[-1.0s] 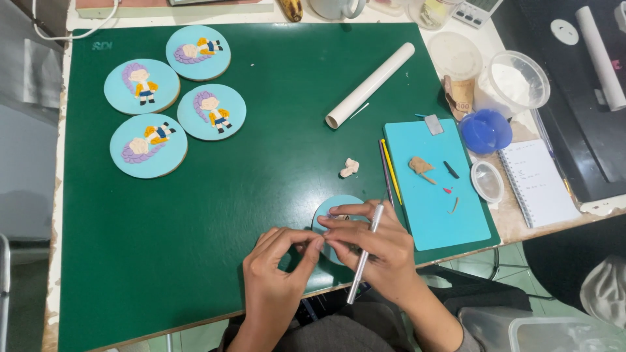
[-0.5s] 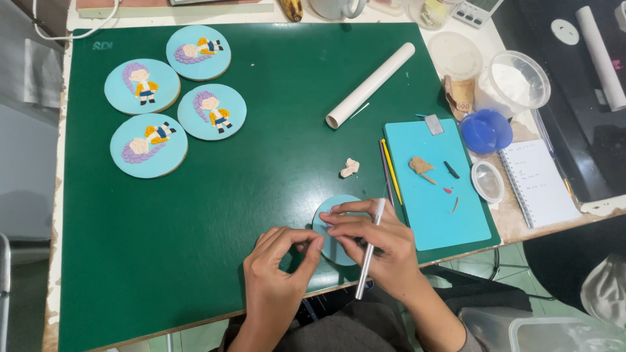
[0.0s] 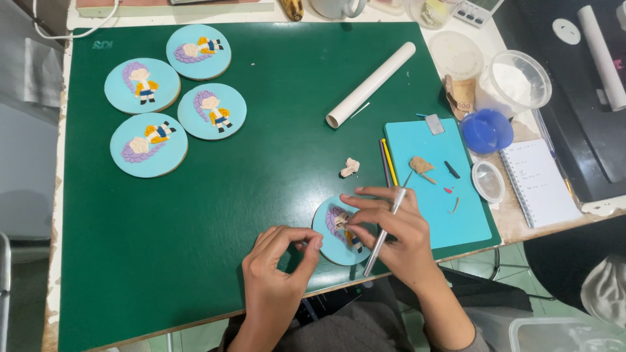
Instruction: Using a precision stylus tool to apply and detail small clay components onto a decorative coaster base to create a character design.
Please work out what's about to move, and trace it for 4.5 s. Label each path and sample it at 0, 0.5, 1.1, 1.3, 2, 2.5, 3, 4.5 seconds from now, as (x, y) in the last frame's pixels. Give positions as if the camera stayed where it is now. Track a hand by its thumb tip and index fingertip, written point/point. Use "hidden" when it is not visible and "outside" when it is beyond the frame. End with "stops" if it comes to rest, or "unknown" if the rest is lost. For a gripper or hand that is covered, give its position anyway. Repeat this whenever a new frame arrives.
silver precision craft knife: (385, 228) (387, 230) (386, 228) (384, 228) (380, 229) (387, 240) (369, 253) (383, 237)
right hand: (346, 226)/(351, 226) (350, 227)/(351, 227) (349, 228)/(351, 227) (349, 224)/(347, 222) (348, 223)/(343, 220) (348, 235)/(343, 230) (330, 245)/(323, 241) (344, 234)/(347, 236)

